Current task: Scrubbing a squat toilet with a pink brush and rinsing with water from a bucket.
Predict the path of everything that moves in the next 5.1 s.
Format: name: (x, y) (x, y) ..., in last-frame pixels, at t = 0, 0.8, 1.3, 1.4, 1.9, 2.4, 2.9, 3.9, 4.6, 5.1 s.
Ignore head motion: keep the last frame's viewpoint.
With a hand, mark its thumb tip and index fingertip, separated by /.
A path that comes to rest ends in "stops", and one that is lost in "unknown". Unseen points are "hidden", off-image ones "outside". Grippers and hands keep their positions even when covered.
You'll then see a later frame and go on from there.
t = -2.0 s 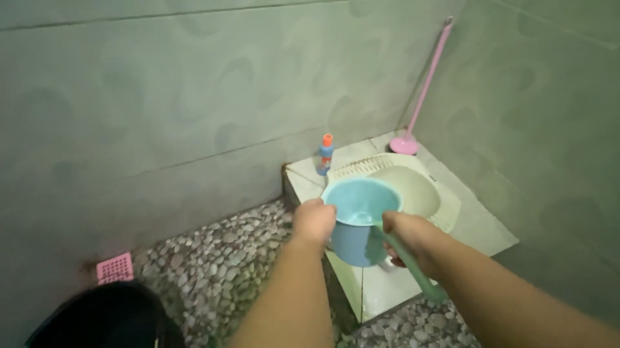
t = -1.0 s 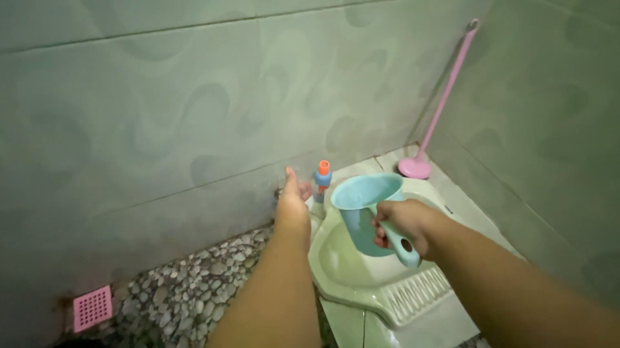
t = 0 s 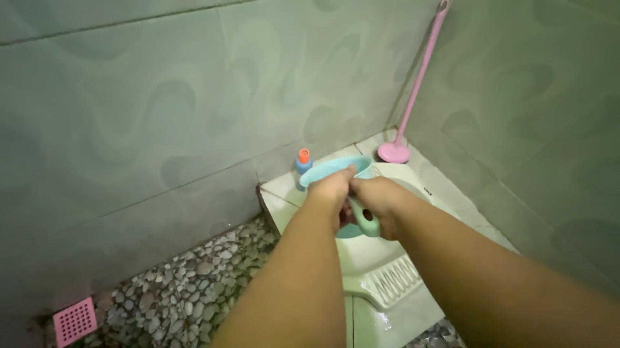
light blue plastic water dipper: (341, 189) (398, 180) (435, 172) (435, 167) (434, 110) (451, 105) (488, 129) (525, 142) (545, 114) (553, 113)
left hand: (350, 168)/(350, 187) (379, 163)/(365, 175) (383, 138)/(392, 159) (378, 130)/(392, 157) (375, 94)/(390, 126) (397, 76)/(410, 111) (450, 75)/(455, 115) (502, 82)/(483, 100) (515, 85)/(514, 123) (528, 88)/(512, 119)
right hand: (346, 185)/(344, 201) (389, 193)/(392, 199) (429, 180)/(431, 185) (428, 177)/(432, 180) (422, 135)/(425, 134) (440, 115)/(444, 113) (485, 117)/(483, 119) (510, 125)/(509, 126) (511, 130)/(500, 124) (524, 135)/(524, 136)

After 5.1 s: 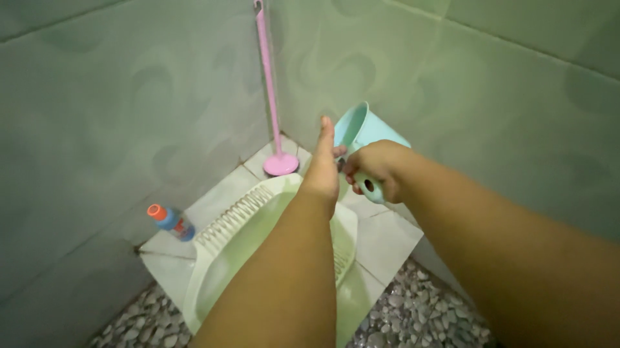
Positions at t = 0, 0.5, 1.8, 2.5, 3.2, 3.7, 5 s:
light blue plastic water dipper: (369, 138) (391, 175) (335, 222) outside outside outside outside
left hand: (322, 122)/(341, 145) (330, 165)/(345, 167) (257, 275)/(296, 247) outside outside outside outside
right hand: (348, 169)/(349, 171) (368, 225)/(369, 226) (323, 316)/(315, 284) outside outside outside outside

